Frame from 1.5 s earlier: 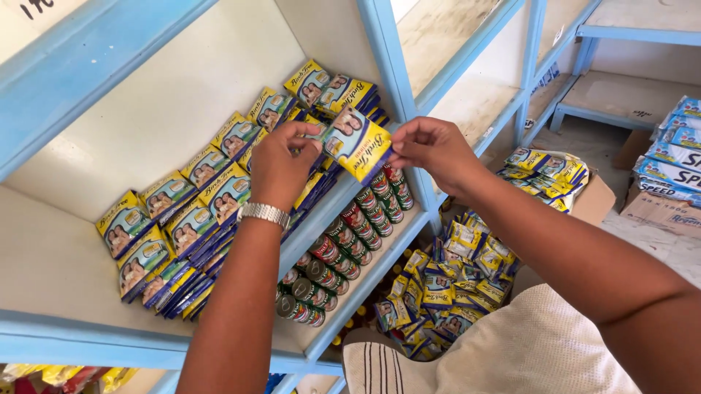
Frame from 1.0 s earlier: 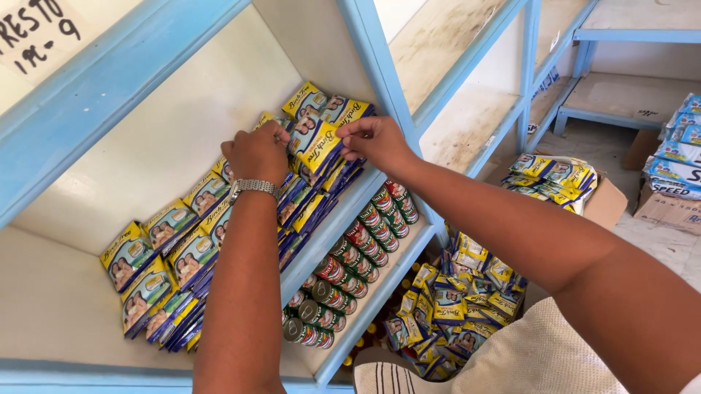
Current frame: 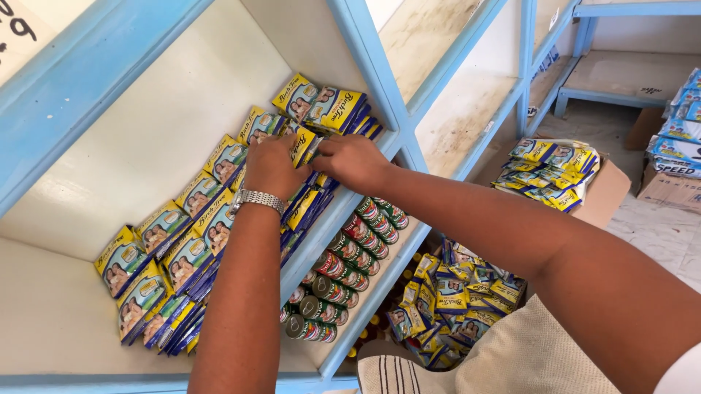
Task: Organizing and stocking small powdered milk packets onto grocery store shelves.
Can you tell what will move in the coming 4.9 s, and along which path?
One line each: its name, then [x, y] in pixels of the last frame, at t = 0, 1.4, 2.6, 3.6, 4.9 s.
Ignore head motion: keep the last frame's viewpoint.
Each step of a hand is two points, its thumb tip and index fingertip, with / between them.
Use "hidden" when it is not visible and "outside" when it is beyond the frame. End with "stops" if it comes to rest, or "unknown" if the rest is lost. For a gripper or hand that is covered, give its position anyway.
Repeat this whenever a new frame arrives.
yellow Birch Tree milk packet: [300, 147] [315, 126] hidden hidden hidden
yellow Birch Tree twin milk packet: hidden hidden hidden [422, 308] [429, 288]
left hand: [309, 170]/[294, 138] [317, 144]/[307, 108] [425, 289]/[424, 279] [430, 333]/[431, 335] [410, 297]/[399, 292]
right hand: [328, 172]/[321, 169] [377, 181]/[365, 178] [440, 283]/[433, 274] [442, 300]/[440, 297] [449, 268]/[443, 263]

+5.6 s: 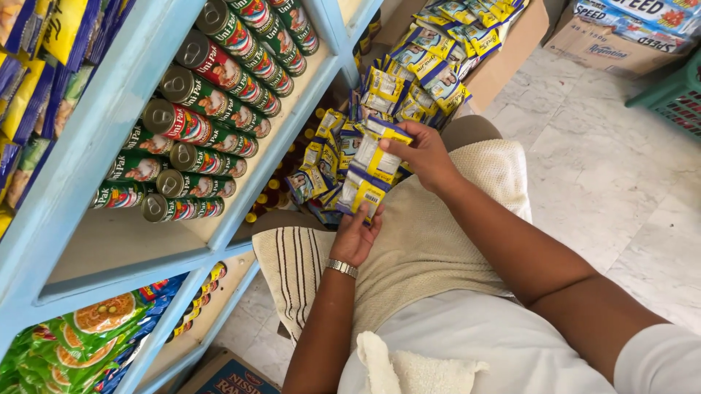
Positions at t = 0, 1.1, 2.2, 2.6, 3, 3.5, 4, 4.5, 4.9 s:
yellow Birch Tree twin milk packet: [372, 170] [374, 176] [364, 187] [355, 192] [349, 195] [352, 191] [358, 194] [346, 194] [346, 197]
left hand: [359, 204]/[364, 194] [337, 202]/[349, 199] [360, 207]/[353, 196] [345, 201]/[351, 196] [327, 198]/[346, 191] [346, 206]/[342, 195] [344, 201]/[343, 190] [333, 199]/[330, 191] [330, 207]/[328, 193]
right hand: [384, 144]/[382, 138] [391, 138]/[388, 134] [375, 173]/[373, 161] [364, 201]/[352, 189] [367, 206]/[351, 200] [367, 184]/[367, 161] [365, 193]/[360, 178] [365, 201]/[359, 188] [368, 204]/[356, 190]

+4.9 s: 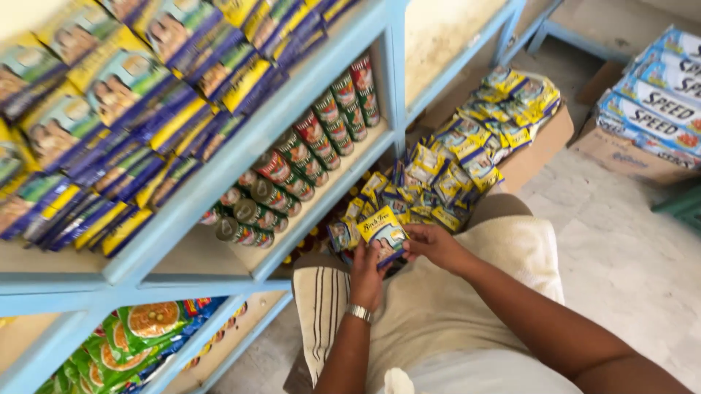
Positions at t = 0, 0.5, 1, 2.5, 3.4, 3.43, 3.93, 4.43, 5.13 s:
yellow Birch Tree twin milk packet: [384, 235] [384, 229] [373, 199] outside outside outside hidden hidden hidden
left hand: [370, 241]/[368, 230] [378, 253]/[361, 226] [367, 229]/[337, 197] outside outside outside unknown
right hand: [404, 244]/[394, 231] [413, 236]/[405, 222] [412, 208]/[408, 188] outside outside outside unknown

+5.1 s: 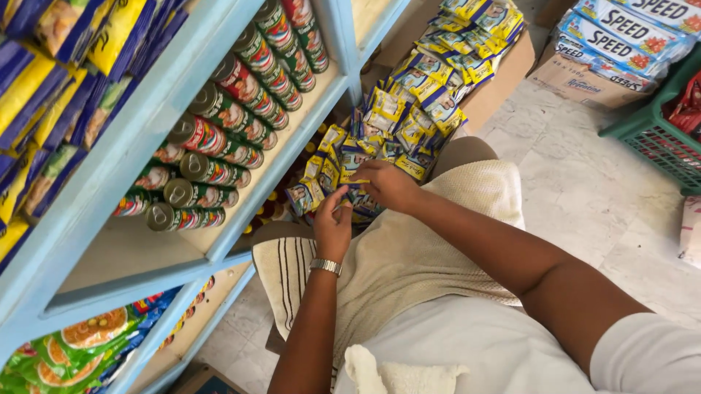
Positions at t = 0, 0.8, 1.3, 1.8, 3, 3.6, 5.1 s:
yellow Birch Tree twin milk packet: [364, 201] [364, 201] [364, 201] [364, 201] [360, 219] [358, 216] [352, 214]
left hand: [349, 203]/[346, 187] [352, 195]/[347, 187] [357, 192]/[351, 186] [357, 190]/[351, 181] [346, 220]/[331, 203] [337, 219]/[330, 205] [348, 231]/[352, 220]
right hand: [363, 189]/[352, 179] [384, 200]/[372, 184] [384, 208]/[365, 191] [386, 208]/[368, 185] [366, 215]/[351, 188] [366, 210]/[354, 186] [370, 222]/[373, 224]

